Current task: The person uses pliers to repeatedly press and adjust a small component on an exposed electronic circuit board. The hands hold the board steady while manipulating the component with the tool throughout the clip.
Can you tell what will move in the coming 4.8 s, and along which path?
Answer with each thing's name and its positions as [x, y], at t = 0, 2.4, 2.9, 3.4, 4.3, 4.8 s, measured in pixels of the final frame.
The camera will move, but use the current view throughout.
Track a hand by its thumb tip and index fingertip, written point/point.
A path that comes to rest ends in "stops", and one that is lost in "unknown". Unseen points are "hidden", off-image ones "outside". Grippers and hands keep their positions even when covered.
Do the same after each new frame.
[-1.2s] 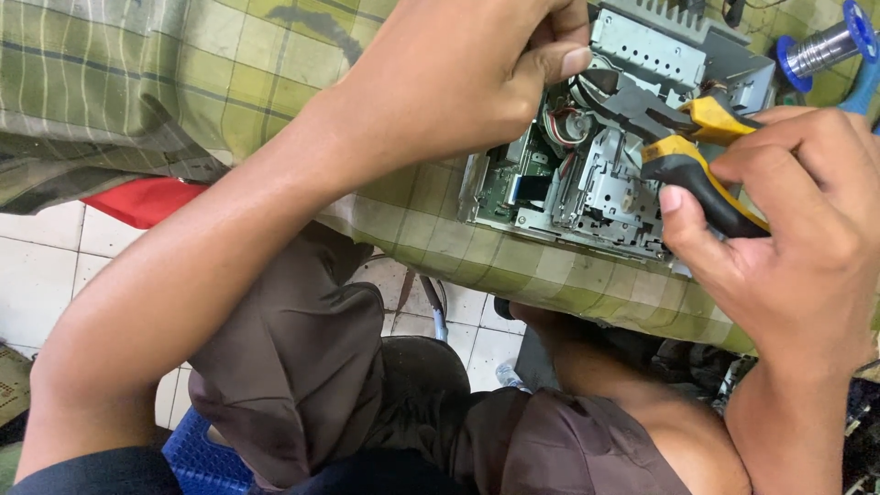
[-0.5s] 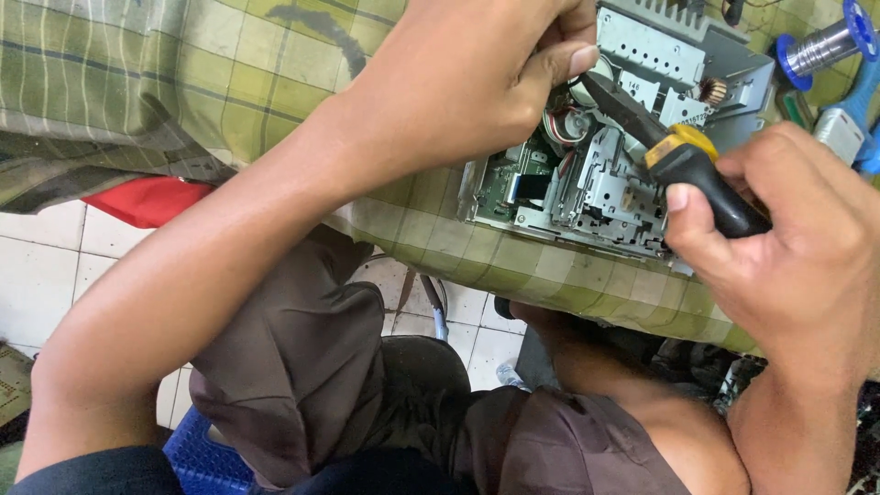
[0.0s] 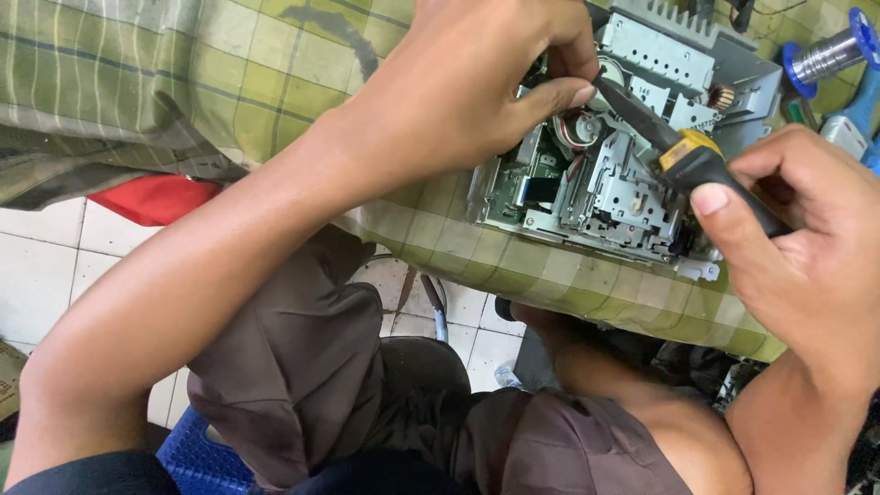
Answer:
yellow and black cutting pliers: [692, 155] [842, 149] [716, 142] [714, 142] [690, 144] [702, 139]
left hand: [583, 91]/[571, 83] [602, 80]/[587, 86] [580, 84]/[578, 68] [589, 94]/[564, 89] [595, 98]/[565, 94] [590, 93]/[565, 94]
right hand: [701, 186]/[727, 194] [814, 190]/outside [701, 174]/[749, 199] [697, 179]/[734, 187] [691, 175]/[727, 200] [663, 185]/[740, 198]

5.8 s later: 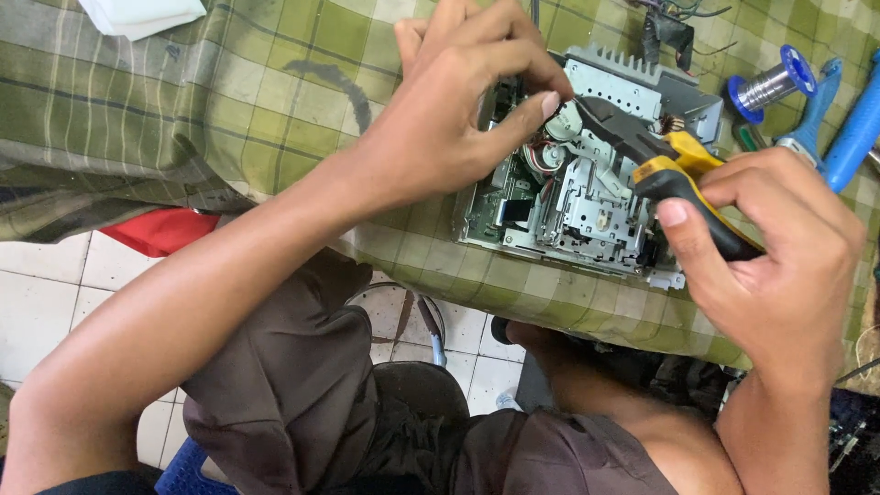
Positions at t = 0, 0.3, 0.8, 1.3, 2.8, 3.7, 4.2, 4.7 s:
yellow and black cutting pliers: [672, 164] [657, 167] [647, 162] [644, 162] [787, 154] [647, 149] [645, 154] [639, 159]
left hand: [560, 101]/[555, 106] [562, 91]/[548, 98] [549, 81]/[532, 102] [552, 84]/[539, 102] [543, 88]/[525, 104] [534, 85]/[523, 95] stops
right hand: [663, 198]/[696, 215] [652, 198]/[687, 209] [646, 190]/[676, 202] [644, 191]/[674, 201] [730, 195]/[827, 129] [621, 187]/[686, 206] [618, 188]/[681, 211] [626, 201]/[679, 207]

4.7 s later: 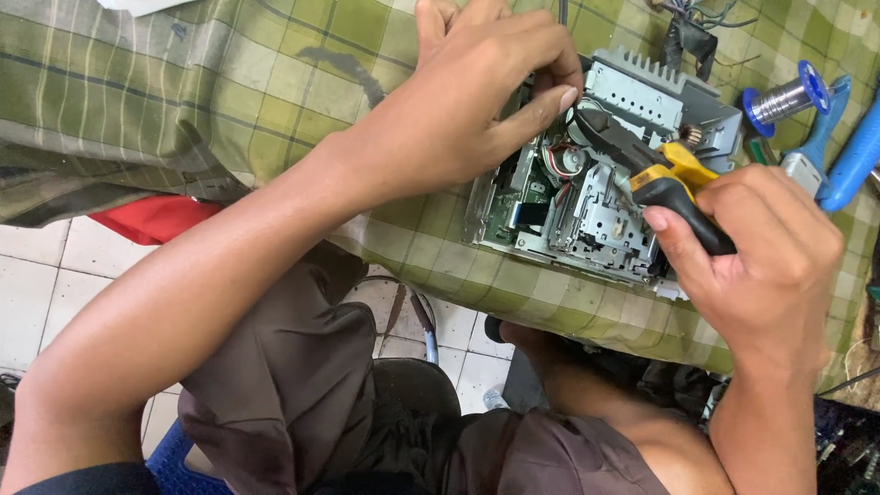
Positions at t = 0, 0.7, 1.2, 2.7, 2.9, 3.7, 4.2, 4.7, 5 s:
yellow and black cutting pliers: [664, 172] [657, 167] [659, 166] [653, 178] [652, 172] [664, 161] [667, 165] [671, 174] [811, 146]
left hand: [571, 91]/[558, 100] [581, 96]/[593, 100] [570, 137]/[560, 131] [589, 128]/[573, 134] [590, 126]/[577, 131] [590, 128]/[583, 124] [592, 130]/[584, 124] [598, 133]/[593, 125] [617, 120]/[598, 110]
right hand: [650, 214]/[701, 222] [655, 213]/[691, 215] [650, 211]/[687, 212] [687, 203]/[708, 239] [679, 210]/[705, 224] [654, 208]/[724, 224] [691, 217]/[721, 215] [705, 219]/[710, 222] [829, 181]/[840, 207]

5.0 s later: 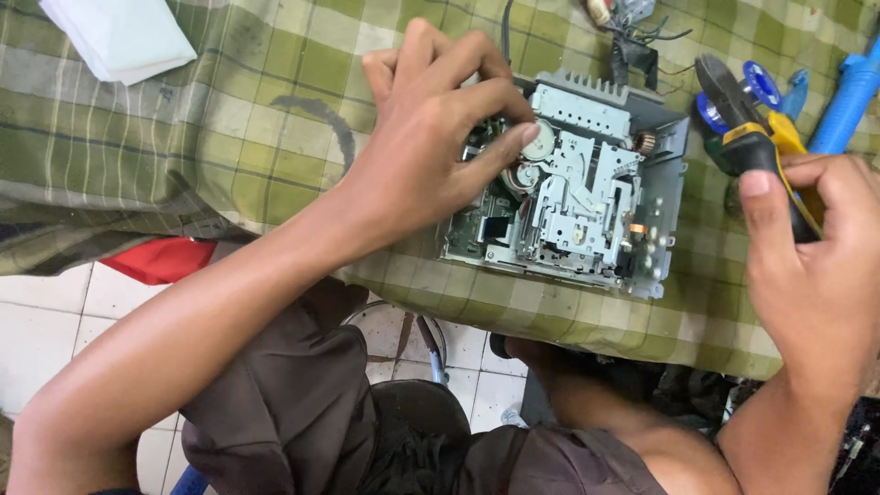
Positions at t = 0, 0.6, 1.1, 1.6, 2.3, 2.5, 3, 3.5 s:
yellow and black cutting pliers: [759, 139] [712, 196] stops
left hand: [540, 133]/[523, 125] [541, 125]/[514, 133] [510, 73]/[514, 58] [520, 138]/[525, 120] [533, 151]/[521, 131] [526, 152]/[516, 134] [522, 143]/[508, 130] [514, 136]/[503, 129]
right hand: [760, 170]/[777, 194] [747, 201]/[775, 204] [580, 158]/[545, 127] [558, 132]/[578, 123] [545, 135]/[557, 136] [547, 134]/[554, 126] [548, 144]/[548, 133] [538, 144]/[551, 159]

